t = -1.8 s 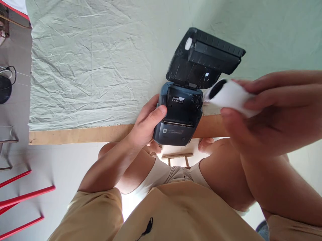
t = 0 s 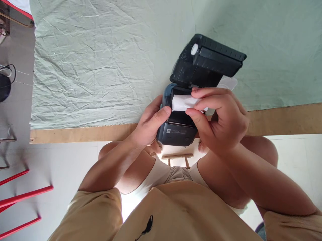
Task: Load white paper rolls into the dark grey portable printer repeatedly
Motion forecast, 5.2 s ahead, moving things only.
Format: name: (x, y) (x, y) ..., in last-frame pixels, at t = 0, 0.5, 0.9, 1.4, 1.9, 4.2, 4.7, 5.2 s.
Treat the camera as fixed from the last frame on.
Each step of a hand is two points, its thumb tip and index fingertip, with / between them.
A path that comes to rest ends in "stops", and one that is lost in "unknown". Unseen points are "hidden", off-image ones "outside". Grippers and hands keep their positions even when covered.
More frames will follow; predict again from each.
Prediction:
dark grey portable printer: (186, 97) (187, 96) (186, 96) (187, 95) (186, 96) (182, 110) (187, 103) (188, 94)
thin white paper roll with wide black core: (189, 103) (190, 103) (184, 104) (185, 105) (183, 105) (175, 134) (185, 106) (188, 98)
left hand: (165, 106)/(181, 105) (163, 108)/(178, 107) (161, 105)/(177, 108) (161, 105)/(173, 109) (161, 103)/(175, 107) (152, 85)/(168, 114) (161, 100)/(178, 104) (162, 100)/(178, 108)
right hand: (186, 105)/(190, 113) (189, 106)/(192, 111) (182, 105)/(190, 116) (184, 113)/(187, 121) (177, 127)/(183, 131) (180, 128)/(189, 90) (224, 93)/(220, 101) (194, 119)/(189, 130)

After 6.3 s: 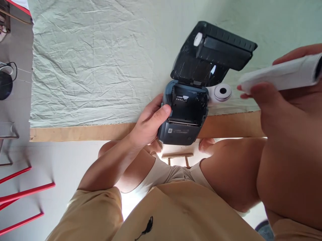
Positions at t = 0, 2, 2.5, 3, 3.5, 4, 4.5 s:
thin white paper roll with wide black core: (282, 76) (248, 86) stops
thick white paper roll with small core: (220, 93) (224, 100) (213, 108) (208, 107) (195, 100) (182, 104) (187, 104)
right hand: (241, 85)/(255, 66) (214, 109)/(217, 85) (209, 113)/(201, 105) (206, 105)/(200, 106) (190, 101)/(185, 108) (184, 139)/(180, 128) (219, 120)/(235, 59)

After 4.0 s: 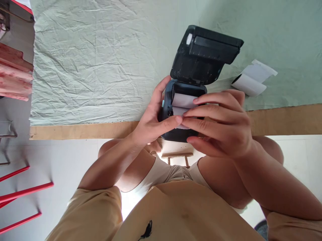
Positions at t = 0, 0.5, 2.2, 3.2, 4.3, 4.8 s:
dark grey portable printer: (188, 92) (192, 93) (188, 106) (196, 96) stops
thick white paper roll with small core: (185, 102) (189, 103) (183, 130) (198, 102) (255, 84) (228, 98)
left hand: (177, 121)/(173, 78) (177, 138)/(170, 75) (164, 99)/(181, 102) (179, 111)/(185, 106) (169, 110)/(185, 104) (166, 108)/(181, 102)
right hand: (186, 136)/(182, 126) (222, 117)/(238, 56) (187, 120)/(204, 91) (205, 111)/(198, 119) (225, 102)/(227, 89) (209, 102)/(210, 96)

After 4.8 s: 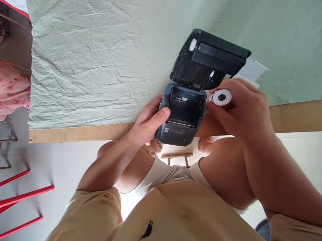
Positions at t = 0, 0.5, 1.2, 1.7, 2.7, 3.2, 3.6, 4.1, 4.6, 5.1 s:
thin white paper roll with wide black core: (250, 76) (250, 76) (252, 88) (259, 84) (259, 83) (239, 89) (218, 95) (181, 105) (179, 110) (179, 110)
thick white paper roll with small core: (220, 98) (223, 91) stops
left hand: (160, 109)/(176, 103) (166, 110)/(178, 108) (165, 108)/(177, 108) (165, 109)/(178, 108) (159, 109)/(176, 104) (160, 109)/(177, 104) (160, 108)/(177, 102) (163, 117)/(177, 110) (163, 115)/(178, 110) (159, 114)/(180, 107)

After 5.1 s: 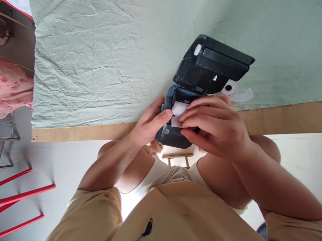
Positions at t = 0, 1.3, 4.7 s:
thin white paper roll with wide black core: (181, 110) (189, 106) hidden
left hand: (160, 114)/(181, 108) (180, 116)/(184, 107) unknown
right hand: (182, 123)/(179, 131) (195, 107)/(189, 110) (222, 110)/(201, 119)

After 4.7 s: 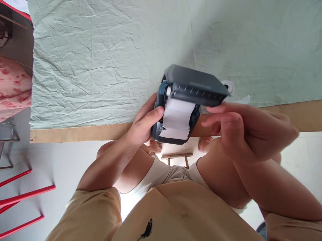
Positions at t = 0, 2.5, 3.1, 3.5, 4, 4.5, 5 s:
dark grey portable printer: (184, 104) (182, 96) stops
thin white paper roll with wide black core: hidden (276, 81) (263, 81) stops
thick white paper roll with small core: (227, 88) (227, 88) (227, 88) (220, 94) (218, 101) (214, 107) (214, 104)
right hand: (218, 109)/(197, 119) (239, 84)/(265, 63) (236, 88)/(249, 68) (208, 98)/(212, 80) (206, 102)/(208, 89) (212, 115)/(202, 98) (206, 107)/(208, 101)

